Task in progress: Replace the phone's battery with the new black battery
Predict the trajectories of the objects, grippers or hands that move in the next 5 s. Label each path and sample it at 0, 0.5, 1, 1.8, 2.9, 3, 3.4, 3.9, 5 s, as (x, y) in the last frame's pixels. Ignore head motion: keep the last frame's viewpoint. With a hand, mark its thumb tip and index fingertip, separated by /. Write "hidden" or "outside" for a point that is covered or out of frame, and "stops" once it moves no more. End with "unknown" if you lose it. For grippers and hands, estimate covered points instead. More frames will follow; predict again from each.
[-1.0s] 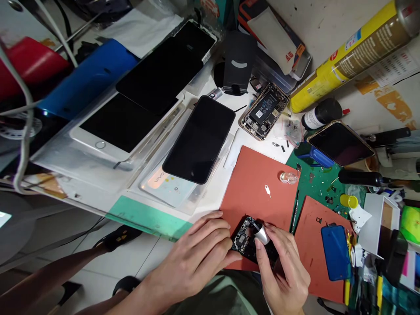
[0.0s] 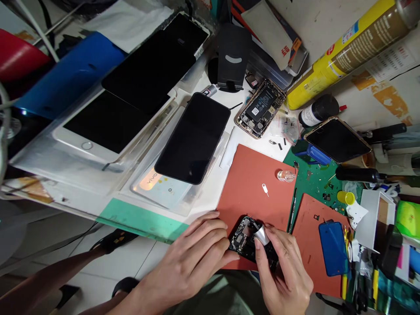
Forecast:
opened black phone with black battery: (250, 239) (252, 239) (256, 240) (255, 240) (261, 240) (260, 240) (259, 241) (258, 241) (265, 243)
silver cap with applicator brush: (262, 235) (265, 238) (271, 241) (275, 244) (288, 252) (288, 252) (293, 255) (297, 258) (310, 281)
left hand: (233, 249)/(231, 246) (234, 250)/(232, 246) (235, 246)/(234, 245) (229, 245)/(231, 242) (234, 241)/(234, 243) (235, 241)/(235, 243) (230, 241)/(233, 244) (226, 237)/(232, 240) (240, 253)/(255, 231)
right hand: (261, 244)/(263, 233) (263, 247)/(267, 236) (269, 250)/(274, 239) (271, 254)/(278, 243) (284, 260)/(293, 250) (285, 261)/(294, 252) (290, 263)/(298, 254) (292, 267)/(303, 256) (307, 292)/(321, 279)

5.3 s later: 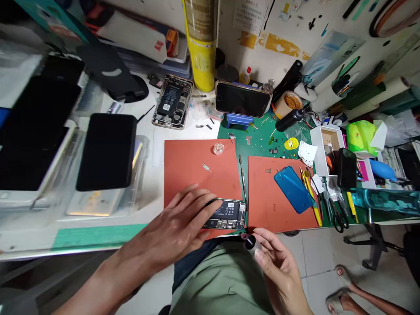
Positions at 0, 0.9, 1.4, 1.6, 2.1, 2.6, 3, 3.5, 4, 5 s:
opened black phone with black battery: (222, 214) (211, 210) (214, 218) (210, 217) (209, 210) (210, 210) stops
silver cap with applicator brush: (253, 245) (248, 225) (230, 200) (223, 196) (208, 197) (210, 197) (208, 194) (205, 195) (205, 192) (216, 190)
left hand: (200, 220)/(222, 205) (209, 226)/(195, 205) (223, 240)/(211, 219) (209, 250)/(207, 227) (200, 230)/(206, 220) stops
right hand: (259, 252)/(256, 231) (255, 233)/(254, 212) (231, 203)/(235, 185) (221, 200)/(226, 185) (212, 205)/(206, 194) (214, 204)/(206, 193) (214, 204)/(204, 191) (213, 204)/(200, 191) (212, 202)/(198, 188) (220, 199)/(210, 186)

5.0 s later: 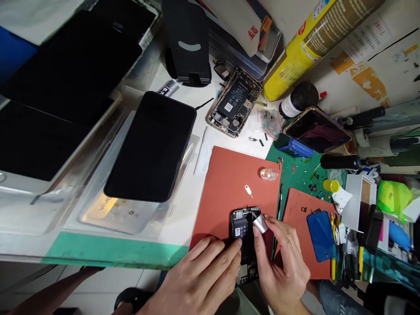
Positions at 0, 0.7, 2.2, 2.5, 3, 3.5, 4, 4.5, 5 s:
opened black phone with black battery: (246, 243) (245, 243) (248, 248) (247, 246) (246, 246) (247, 246) (253, 252) (254, 262) (252, 239)
silver cap with applicator brush: (261, 224) (267, 224) (273, 222) (272, 220) (271, 217) (278, 223) (279, 277) (288, 293) (287, 237)
left hand: (228, 267)/(241, 255) (227, 268)/(240, 256) (231, 263)/(242, 257) (230, 263)/(242, 256) (230, 261)/(242, 254) (230, 262)/(243, 255) (234, 239)/(244, 212) (226, 253)/(234, 224) (221, 303)/(220, 259)
right hand: (259, 234)/(262, 223) (265, 232)/(268, 223) (274, 230)/(276, 217) (273, 226)/(275, 213) (272, 223)/(274, 212) (279, 230)/(282, 219) (288, 285)/(278, 264) (303, 312)/(286, 281) (291, 244)/(282, 225)

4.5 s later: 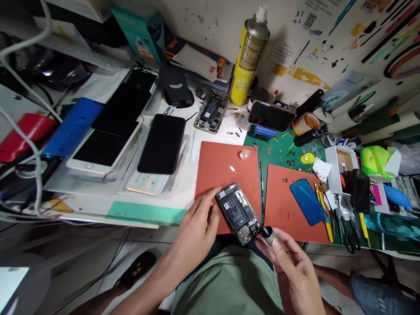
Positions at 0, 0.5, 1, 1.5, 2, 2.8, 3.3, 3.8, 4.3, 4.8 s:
opened black phone with black battery: (238, 214) (233, 195) (232, 193) stops
silver cap with applicator brush: (270, 235) (259, 191) (253, 188) (249, 188) (238, 191) (229, 192) (222, 191) (222, 189) stops
left hand: (214, 206)/(221, 190) (213, 237)/(211, 210) (213, 238)/(208, 211) (199, 224)/(212, 212) (201, 220)/(212, 205) (204, 222)/(215, 210) (209, 225)/(220, 215) stops
right hand: (277, 240)/(271, 231) (259, 192)/(258, 186) (253, 193)/(253, 186) (253, 188)/(251, 187) (237, 198)/(241, 186) (232, 199)/(227, 187) (227, 200)/(220, 187) (229, 197)/(220, 186) (228, 196)/(218, 187) (229, 197)/(216, 184)

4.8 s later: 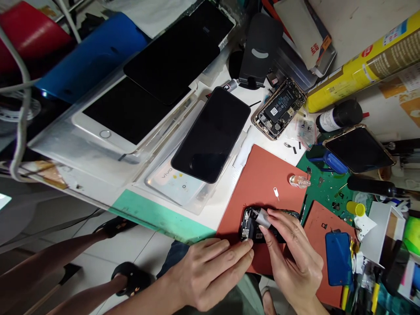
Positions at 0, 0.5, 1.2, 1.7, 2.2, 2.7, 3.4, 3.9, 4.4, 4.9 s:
silver cap with applicator brush: (263, 219) (266, 220) (260, 228) (261, 226) (262, 226) (271, 225) (278, 226) (284, 227) (289, 227) (294, 228)
right hand: (268, 231)/(266, 218) (270, 232)/(270, 222) (259, 238)/(266, 229) (260, 236)/(265, 229) (261, 235)/(267, 228) (269, 236)/(275, 229) (276, 235)/(283, 230) (281, 236)/(289, 231) (287, 236)/(294, 229) (292, 237)/(300, 230)

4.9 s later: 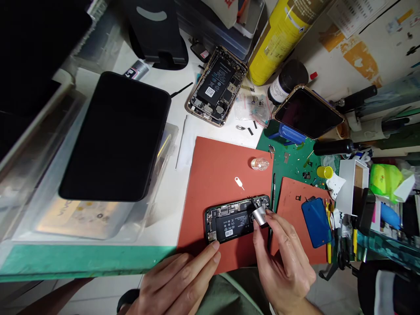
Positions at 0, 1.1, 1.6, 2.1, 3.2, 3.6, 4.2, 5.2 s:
silver cap with applicator brush: (260, 216) (269, 213) (273, 212) (287, 222) (295, 174) (288, 167) (289, 170) (272, 167)
right hand: (261, 225)/(263, 218) (268, 222)/(274, 215) (271, 221)/(276, 214) (285, 231)/(298, 222) (298, 181)/(297, 169) (292, 174)/(289, 162) (295, 178)/(288, 170) (279, 169)/(261, 163)

